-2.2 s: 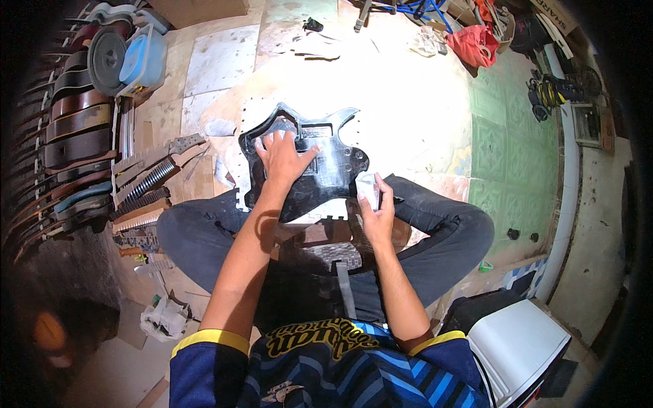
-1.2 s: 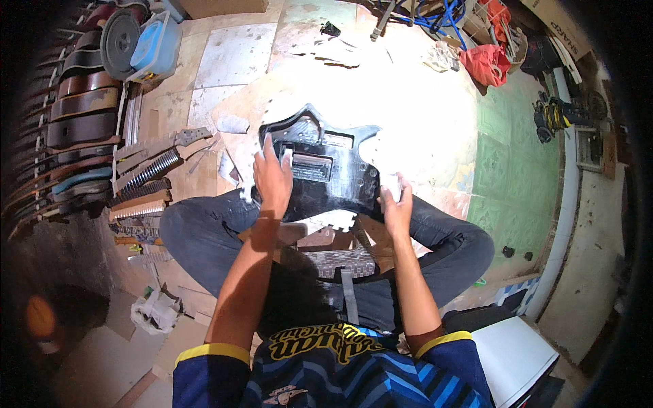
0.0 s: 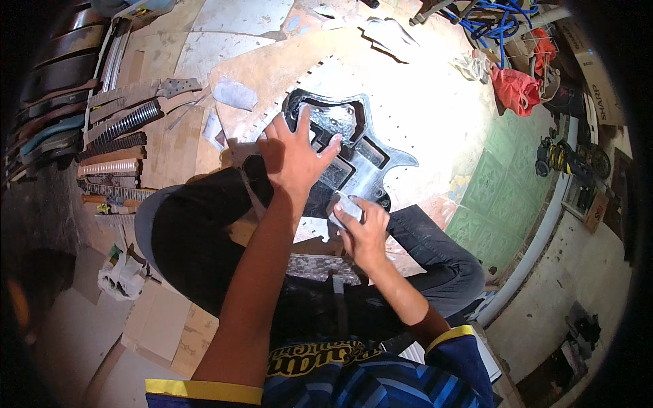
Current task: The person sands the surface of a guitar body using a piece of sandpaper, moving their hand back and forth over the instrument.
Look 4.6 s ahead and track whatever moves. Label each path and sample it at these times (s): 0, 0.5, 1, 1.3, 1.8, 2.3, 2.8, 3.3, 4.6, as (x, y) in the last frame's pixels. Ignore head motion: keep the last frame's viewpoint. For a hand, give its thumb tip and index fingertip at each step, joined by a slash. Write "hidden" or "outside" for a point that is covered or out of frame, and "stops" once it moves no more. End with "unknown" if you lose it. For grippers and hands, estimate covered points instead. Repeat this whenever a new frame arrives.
folded white sandpaper: (346, 209) (369, 182) (358, 193) (362, 203) (362, 193) (365, 189) (369, 193) (376, 193) (359, 221)
left hand: (335, 141)/(302, 108) (335, 140)/(302, 108) (337, 137)/(313, 108) (336, 139)/(311, 109) (335, 139)/(308, 109) (336, 137)/(311, 108) (337, 142)/(312, 111) (339, 144)/(319, 116) (340, 143)/(317, 113)
right hand: (348, 218)/(342, 199) (359, 201)/(361, 178) (352, 204)/(355, 182) (351, 211)/(354, 191) (354, 209)/(356, 191) (355, 200)/(361, 180) (362, 208)/(367, 189) (368, 199)/(375, 180) (350, 229)/(349, 210)

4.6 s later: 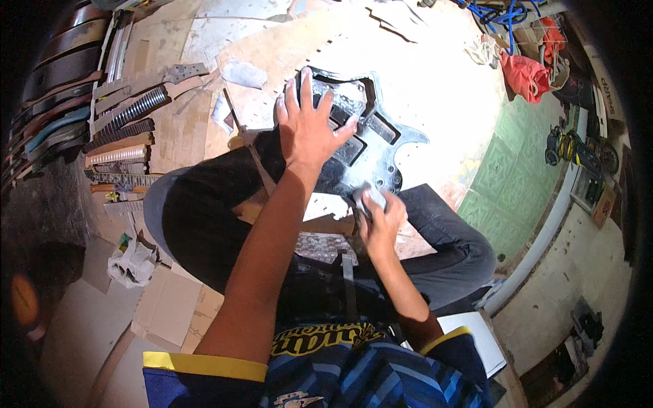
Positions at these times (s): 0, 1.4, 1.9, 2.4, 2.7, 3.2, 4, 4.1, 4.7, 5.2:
black electric guitar body: (342, 144) (341, 146) (339, 146) (341, 144) (340, 145) (340, 145) (334, 136) (327, 135) (333, 137) (336, 140)
folded white sandpaper: (369, 199) (368, 169) (370, 155) (368, 174) (364, 190) (378, 129) (435, 190) (427, 184) (418, 176) (418, 176)
left hand: (349, 121)/(326, 92) (351, 122)/(329, 92) (351, 121)/(329, 92) (353, 120)/(330, 91) (352, 120)/(329, 89) (354, 120)/(331, 90) (365, 191)/(362, 147) (349, 168)/(333, 123) (354, 182)/(340, 133) (354, 191)/(341, 142)
right hand: (360, 208)/(359, 187) (362, 178)/(367, 158) (363, 172)/(370, 150) (361, 180)/(365, 161) (359, 186)/(363, 168) (370, 151)/(376, 130) (424, 193)/(442, 175) (420, 187)/(435, 173) (412, 178)/(427, 165) (411, 178)/(425, 165)

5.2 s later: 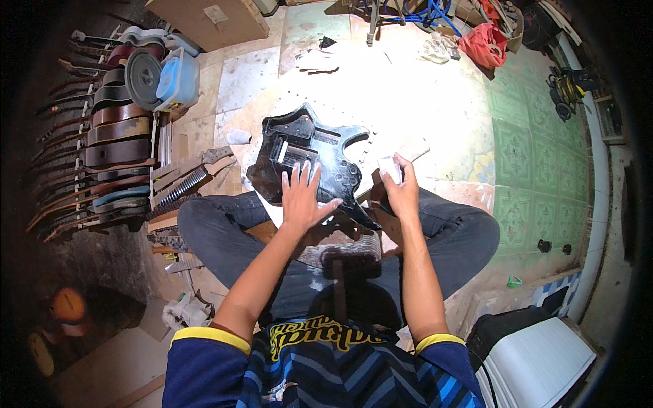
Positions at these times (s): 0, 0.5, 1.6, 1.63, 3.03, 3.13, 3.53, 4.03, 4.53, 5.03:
left hand: (338, 201)/(314, 164) (339, 200)/(316, 165) (344, 200)/(316, 165) (345, 204)/(315, 168) (320, 190)/(297, 153) (324, 198)/(302, 160) (332, 194)/(312, 159) (336, 195)/(314, 160) (336, 194)/(311, 161) (337, 187)/(314, 156)

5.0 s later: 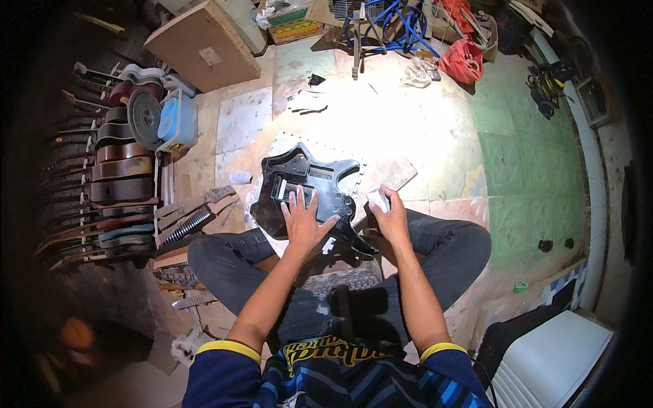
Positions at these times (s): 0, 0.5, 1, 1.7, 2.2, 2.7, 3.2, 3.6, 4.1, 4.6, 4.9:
folded white sandpaper: (379, 201) (359, 196) (391, 182) (348, 201) (335, 202) (336, 206) (337, 210) (338, 205) (338, 206) (337, 206) (336, 211)
grey sanding block: hidden hidden (394, 179) (375, 177) stops
left hand: (335, 218)/(311, 192) (298, 186)/(280, 173) (301, 183)/(282, 169) stops
right hand: (371, 204)/(382, 188) (357, 204)/(364, 182) (392, 181)/(402, 179) (345, 215)/(344, 194) (344, 218)/(329, 199) (347, 214)/(331, 199) (351, 218)/(331, 202) (351, 211)/(331, 196) (349, 217)/(329, 202) stops

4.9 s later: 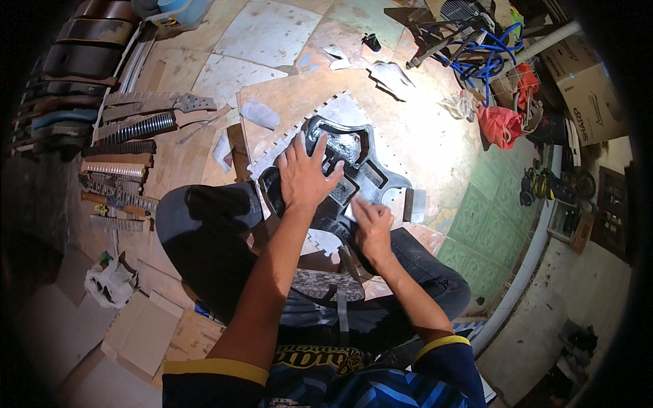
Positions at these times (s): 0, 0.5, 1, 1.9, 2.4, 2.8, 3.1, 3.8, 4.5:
right hand: (360, 225)/(349, 202) (364, 223)/(354, 199) (366, 217)/(358, 195) (360, 224)/(348, 206) (361, 225)/(348, 206) (366, 216)/(357, 194) (361, 224)/(350, 205) (370, 217)/(365, 195) (369, 222)/(362, 201)

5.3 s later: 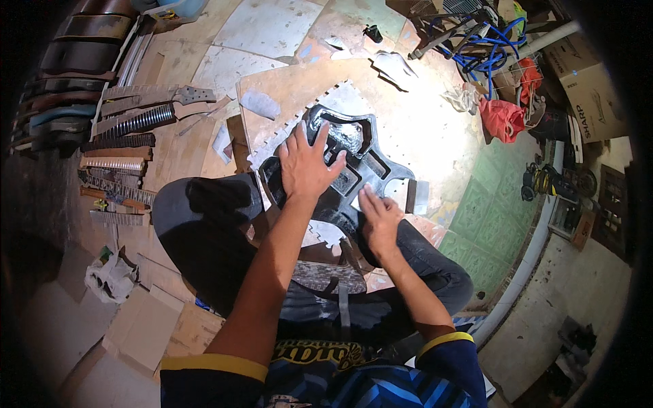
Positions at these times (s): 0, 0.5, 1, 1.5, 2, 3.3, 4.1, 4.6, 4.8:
folded white sandpaper: (358, 202) (357, 202) (355, 202) (357, 196) (358, 222) (406, 212) (358, 214) (347, 223) (356, 231)
grey sanding block: (417, 197) (417, 197) (417, 197) (417, 197) (417, 197) (417, 197) (417, 197) (399, 191) (395, 196)
left hand: (339, 155)/(323, 124) (339, 155)/(323, 125) (339, 155)/(322, 124) (338, 154)/(322, 122) (348, 167)/(321, 121) (349, 172)/(303, 131) (347, 222)/(342, 210) (339, 229)/(337, 205) (347, 239)/(348, 215)
right hand: (366, 218)/(355, 199) (367, 216)/(361, 193) (367, 214)/(360, 194) (365, 208)/(359, 187) (367, 237)/(360, 217) (402, 230)/(409, 204) (380, 213)/(370, 207) (381, 194)/(403, 185) (377, 198)/(397, 190)

